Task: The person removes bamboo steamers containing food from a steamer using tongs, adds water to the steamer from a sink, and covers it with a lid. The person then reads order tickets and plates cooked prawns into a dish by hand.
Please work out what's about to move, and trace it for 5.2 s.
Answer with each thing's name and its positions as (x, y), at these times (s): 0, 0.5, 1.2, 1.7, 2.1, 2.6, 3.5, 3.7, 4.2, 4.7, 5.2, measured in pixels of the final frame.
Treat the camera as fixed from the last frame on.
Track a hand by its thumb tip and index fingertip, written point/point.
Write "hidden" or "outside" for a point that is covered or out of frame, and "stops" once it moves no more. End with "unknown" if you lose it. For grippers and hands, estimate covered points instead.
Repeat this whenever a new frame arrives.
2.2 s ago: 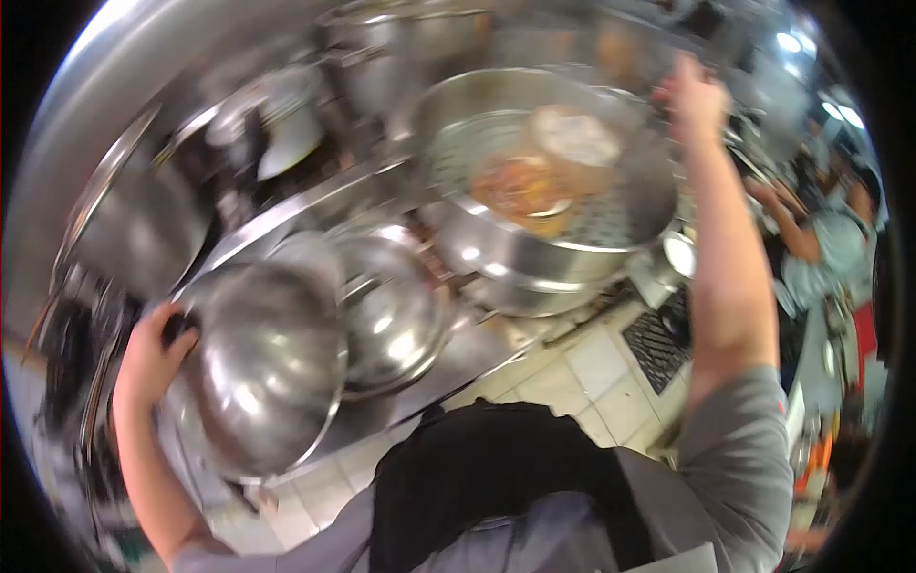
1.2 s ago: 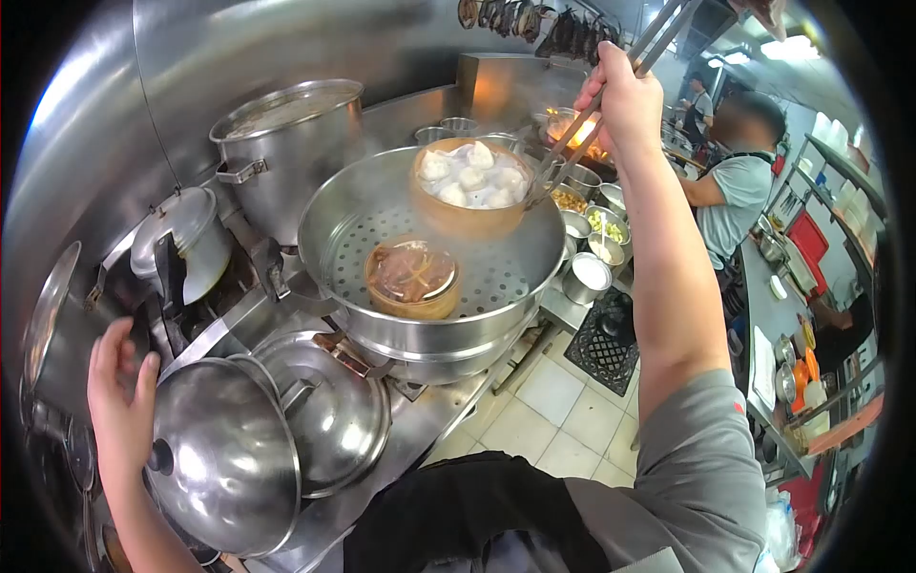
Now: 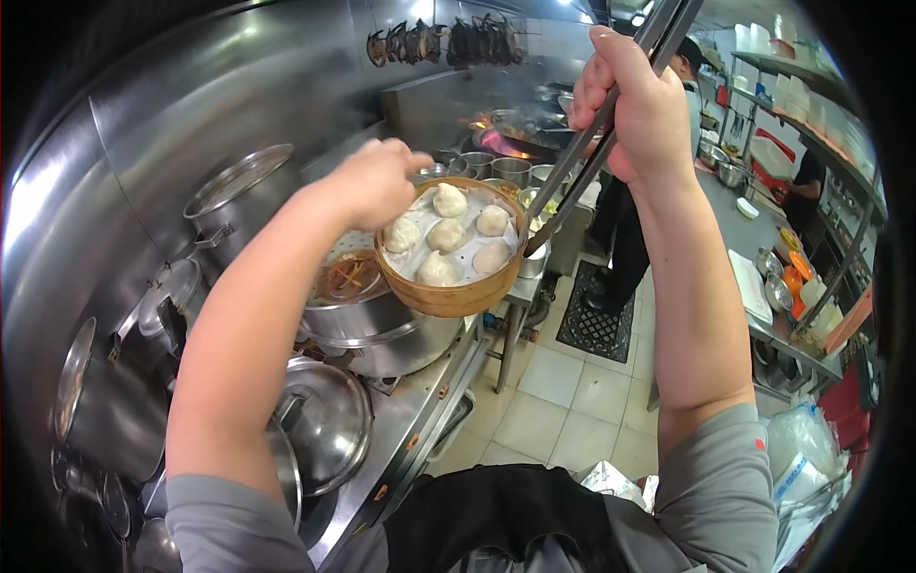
long metal tongs: (608, 122) (774, 305) hidden hidden hidden hidden (733, 505) (679, 403) (574, 203) (423, 157) (395, 146)
bamboo steamer of white dumplings: (451, 245) (576, 315) outside hidden hidden hidden hidden hidden hidden hidden hidden
left hand: (397, 183)/(421, 161) (560, 61)/(559, 30) (674, 252)/(677, 237) (746, 472)/(753, 457) (711, 503)/(717, 493) (713, 541)/(716, 523) (479, 235)/(475, 227) (273, 104)/(281, 99) (208, 265)/(200, 257) (140, 446)/(134, 430) (144, 569)/(131, 555)
right hand: (599, 38)/(599, 85) (798, 234)/(787, 281) unknown

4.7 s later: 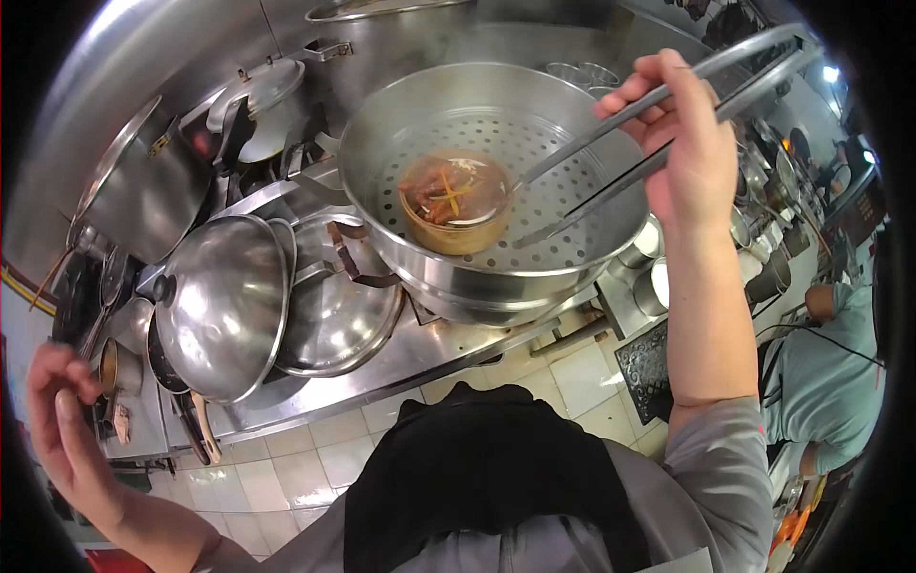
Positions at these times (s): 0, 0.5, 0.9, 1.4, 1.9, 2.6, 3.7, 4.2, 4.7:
long metal tongs: (666, 132) (632, 78) hidden (32, 351) hidden hidden hidden hidden hidden
bamboo steamer of brown meat: (455, 201) (465, 201) (363, 122) (55, 419) hidden hidden hidden hidden hidden
right hand: (670, 59)/(638, 69) (607, 6)/(599, 52) unknown

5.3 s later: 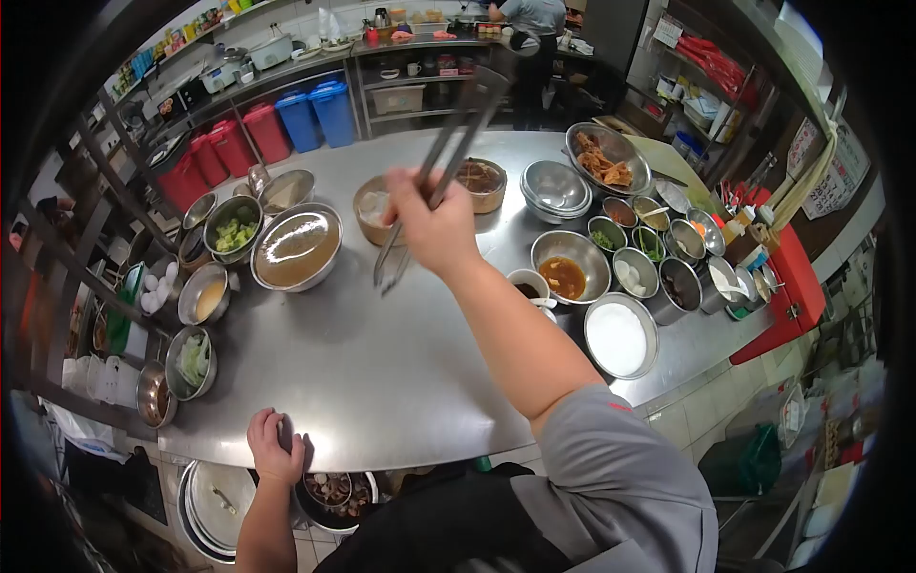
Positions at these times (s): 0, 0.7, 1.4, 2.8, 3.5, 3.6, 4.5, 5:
long metal tongs: (441, 169) (147, 459) (107, 462) (159, 526) hidden hidden hidden hidden
left hand: (296, 440)/(280, 419) (150, 473)/(149, 451) (95, 459)/(102, 461) (168, 538)/(163, 538) outside outside outside (703, 559)/(700, 558)
right hand: (390, 179)/(389, 195) (146, 472)/(153, 463) (178, 492)/(172, 472) (327, 510)/(329, 499) outside outside unknown

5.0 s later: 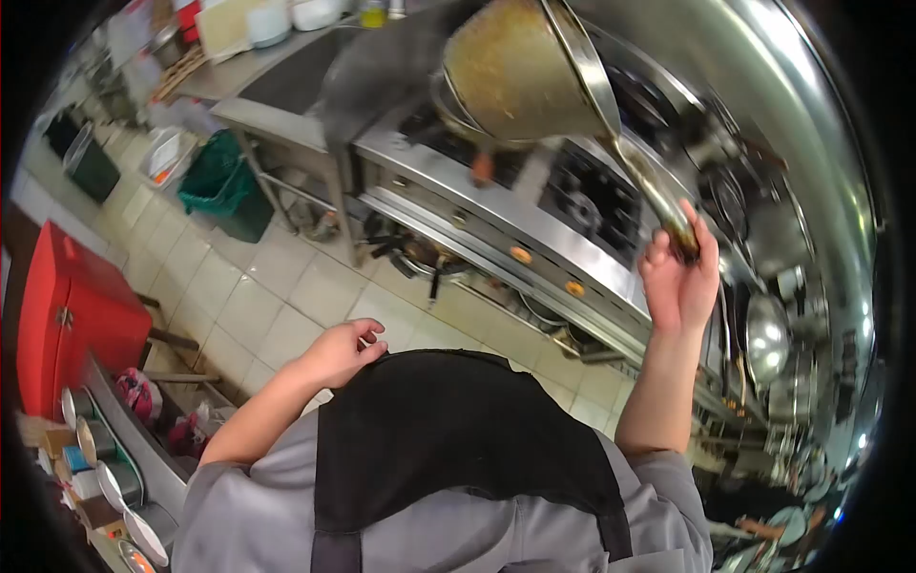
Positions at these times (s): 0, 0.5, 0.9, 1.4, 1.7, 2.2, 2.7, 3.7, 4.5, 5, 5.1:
long-handled metal water scoop pot: (527, 74) (276, 33) (323, 75) (347, 92) stops
left hand: (381, 351)/(376, 336) (197, 330)/(201, 334) (192, 246)/(193, 250) (171, 165)/(171, 167) (189, 106)/(192, 101) (232, 75)/(233, 67) stops
right hand: (703, 227)/(678, 200) (298, 32)/(305, 31) (316, 69)/(327, 73) (338, 99)/(337, 106) (319, 103)/(318, 116) (387, 27)/(394, 33) (403, 23)/(410, 21) (397, 21)/(399, 17) stops

